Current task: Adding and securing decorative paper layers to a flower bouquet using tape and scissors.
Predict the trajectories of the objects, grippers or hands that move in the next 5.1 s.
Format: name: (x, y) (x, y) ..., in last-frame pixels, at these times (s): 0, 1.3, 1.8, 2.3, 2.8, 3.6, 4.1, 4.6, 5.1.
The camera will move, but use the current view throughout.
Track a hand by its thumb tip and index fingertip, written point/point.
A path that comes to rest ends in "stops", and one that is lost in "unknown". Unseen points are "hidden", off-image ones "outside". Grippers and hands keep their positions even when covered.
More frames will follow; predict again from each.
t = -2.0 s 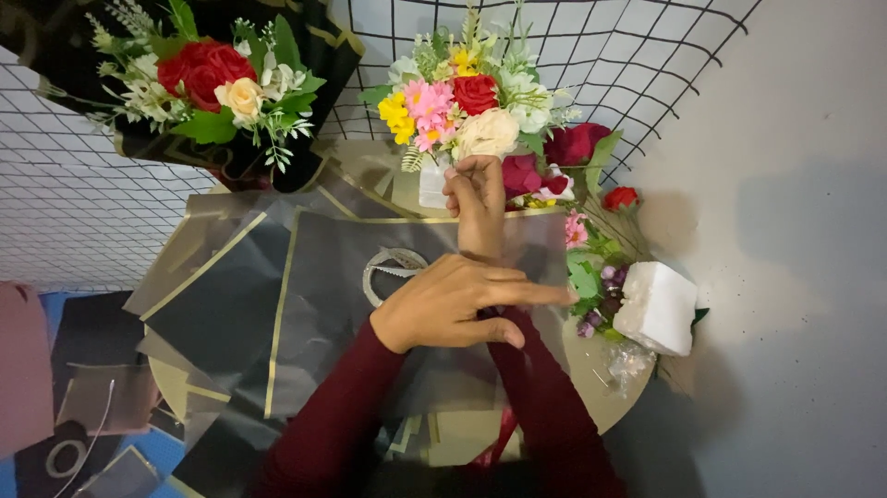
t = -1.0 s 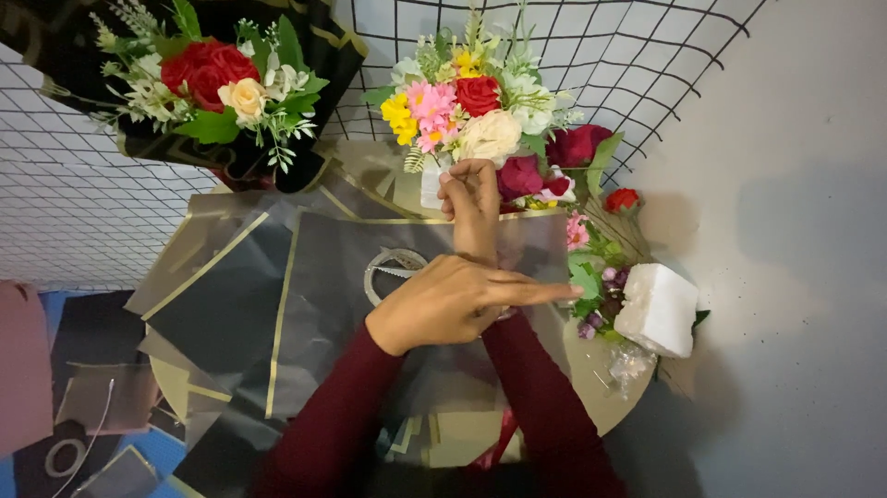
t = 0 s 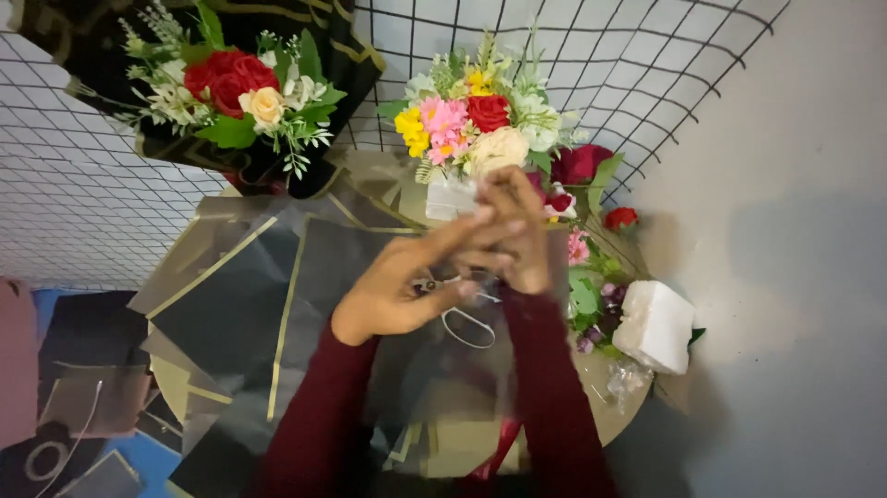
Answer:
left hand: (485, 291)/(500, 218) (447, 196)/(436, 150) (490, 222)/(488, 186) (483, 223)/(487, 177) (446, 249)/(491, 215) (445, 224)/(487, 199) (447, 206)/(465, 192) stops
right hand: (486, 191)/(482, 184) (438, 340)/(438, 328) (406, 330)/(403, 327) (390, 311)/(382, 248) (519, 221)/(514, 201) (485, 205)/(489, 201) (339, 371)/(338, 366) (333, 345)/(328, 344) (345, 338)/(310, 310)

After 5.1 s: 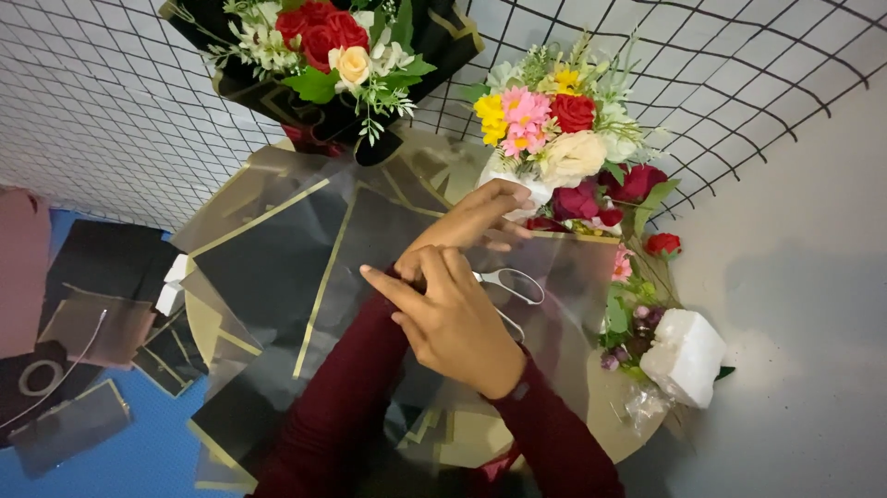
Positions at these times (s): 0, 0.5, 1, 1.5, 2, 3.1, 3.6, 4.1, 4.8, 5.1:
left hand: (518, 199)/(530, 194) (519, 195)/(543, 185) (538, 232)/(545, 177) (514, 197)/(527, 170) (520, 186)/(531, 175) (505, 172)/(533, 166) (515, 188)/(557, 170) (523, 179)/(549, 149) (414, 128)/(465, 116) (412, 128)/(460, 117)
right hand: (397, 313)/(372, 279) (607, 212)/(608, 198) (546, 240)/(551, 222) (559, 240)/(560, 243) (382, 345)/(375, 345) (500, 238)/(510, 219) (573, 211)/(573, 198) (555, 228)/(551, 226) (413, 319)/(418, 308) (407, 314)/(413, 308)

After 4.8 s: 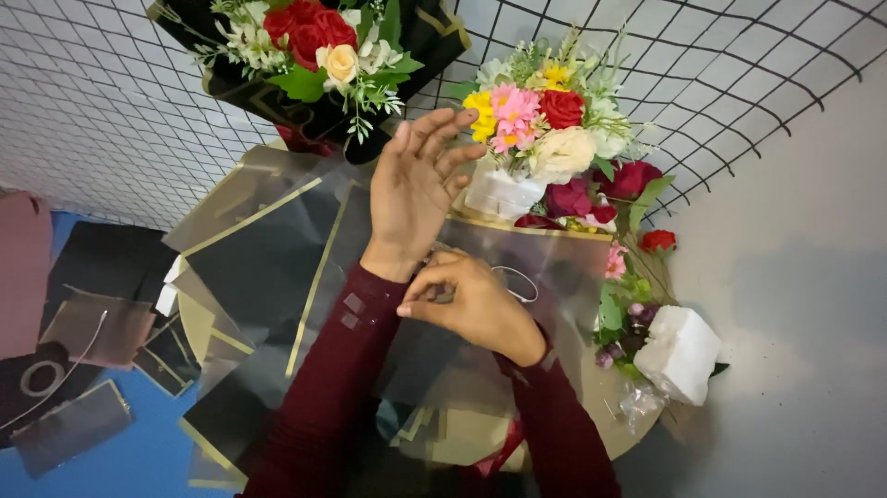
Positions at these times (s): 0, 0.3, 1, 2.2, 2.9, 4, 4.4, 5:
roll of clear tape: (438, 276) (438, 276) (438, 276) (438, 276) (443, 277) (482, 304) (491, 306) (466, 346)
silver metal scissors: (510, 281) (510, 281) (510, 281) (510, 281) (494, 294) (544, 290) (561, 293) (591, 294)
left hand: (400, 126)/(452, 113) (399, 125)/(448, 114) (456, 146)/(490, 147) (409, 242)/(394, 255) (419, 252)/(408, 239) (488, 313)/(486, 267) (480, 308)/(490, 279) (472, 308)/(494, 313)
right hand: (402, 317)/(408, 306) (397, 312)/(404, 306) (506, 226)/(508, 216) (484, 313)/(488, 264) (482, 296)/(492, 264) (497, 272)/(517, 254) (502, 273)/(523, 251) (528, 260)/(551, 254)

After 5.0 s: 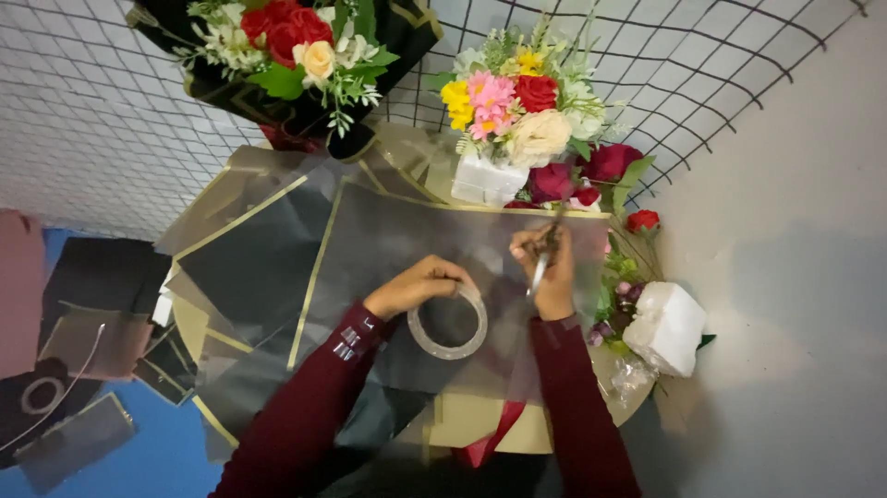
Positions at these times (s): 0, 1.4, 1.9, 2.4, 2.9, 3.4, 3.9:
roll of clear tape: (448, 320) (461, 292) (456, 287) (461, 290) (457, 296) stops
silver metal scissors: (547, 248) (513, 260) (517, 259) (513, 262) (513, 265) (525, 262) (525, 249)
left hand: (459, 292)/(482, 296) (466, 288)/(477, 280) (466, 281)/(475, 269) (469, 285)/(479, 275) (466, 276)/(484, 268) (474, 284)/(489, 268) (472, 273)/(479, 257)
right hand: (513, 244)/(535, 236) (485, 266)/(506, 256) (482, 271)/(510, 256) (482, 266)/(502, 257) (486, 263)/(505, 262) (488, 259)/(515, 255) (481, 262)/(513, 255)

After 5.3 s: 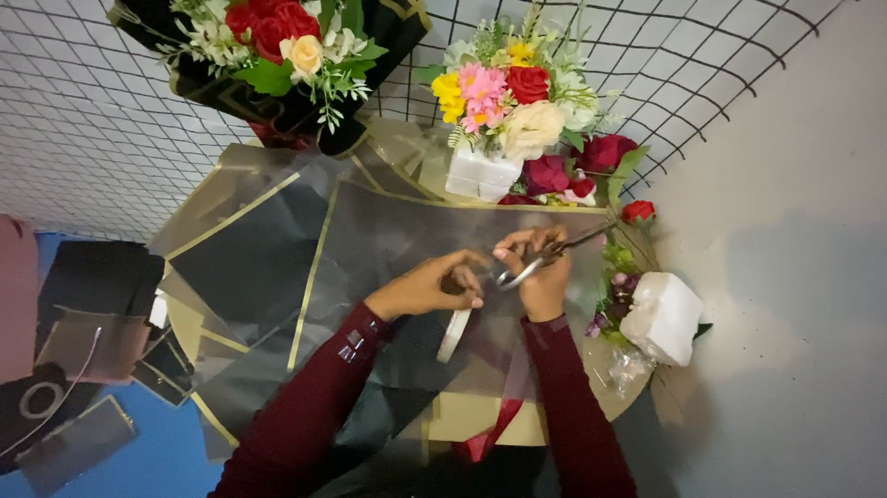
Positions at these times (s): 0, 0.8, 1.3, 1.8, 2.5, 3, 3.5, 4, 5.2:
roll of clear tape: (456, 329) (454, 316) (447, 312) (432, 305) (401, 300) (396, 295) (399, 293) (397, 293) (400, 271)
silver metal scissors: (549, 252) (531, 214) (499, 186) (532, 244) (498, 255) (493, 254) (491, 255) (490, 254) (452, 230)
left hand: (481, 309)/(491, 270) (469, 311)/(467, 268) (464, 309)/(472, 227) (446, 291)/(450, 212) (439, 274)/(445, 214) (423, 248)/(443, 215) (423, 242)/(439, 211) (424, 240)/(435, 204) (378, 253)/(366, 196)
right hand: (489, 245)/(534, 247) (475, 222)/(521, 219) (458, 219)/(485, 200) (548, 277)/(512, 252) (526, 295)/(488, 271) (508, 290)/(502, 278) (500, 306)/(505, 281) (504, 279)/(481, 268) (434, 274)/(451, 246)

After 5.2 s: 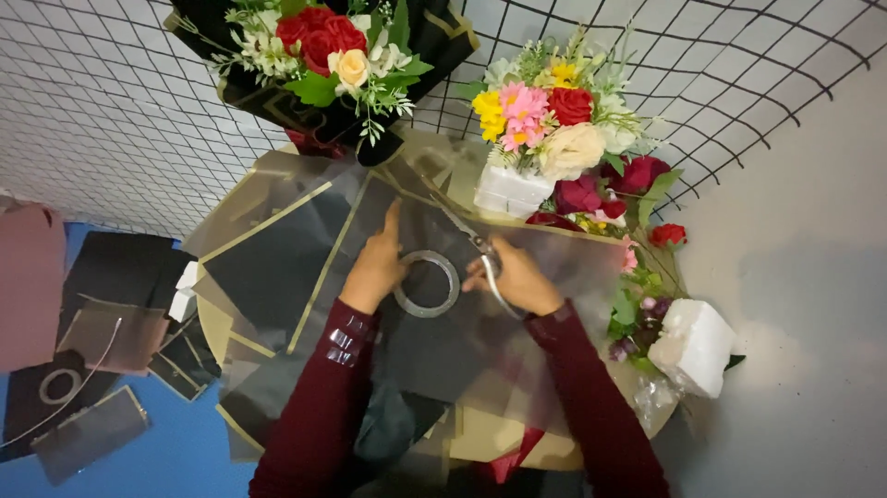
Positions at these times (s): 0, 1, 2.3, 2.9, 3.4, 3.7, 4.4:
roll of clear tape: (427, 284) (454, 272) (447, 302) (462, 296) (466, 306) (461, 303) (458, 304)
silver metal scissors: (481, 245) (495, 264) (467, 265) (548, 271) (533, 269) (526, 265) (524, 262)
left hand: (407, 265)/(397, 207) (438, 233)/(416, 205) (454, 255)/(429, 179) (452, 173)/(470, 178) (464, 189)/(487, 194) (465, 193)/(487, 195) (472, 194)/(491, 177)
right hand: (461, 288)/(479, 261) (448, 308)/(483, 263) (431, 305)/(453, 275) (535, 305)/(521, 253) (544, 336)/(522, 265) (534, 328)/(509, 256) (529, 314)/(507, 259)

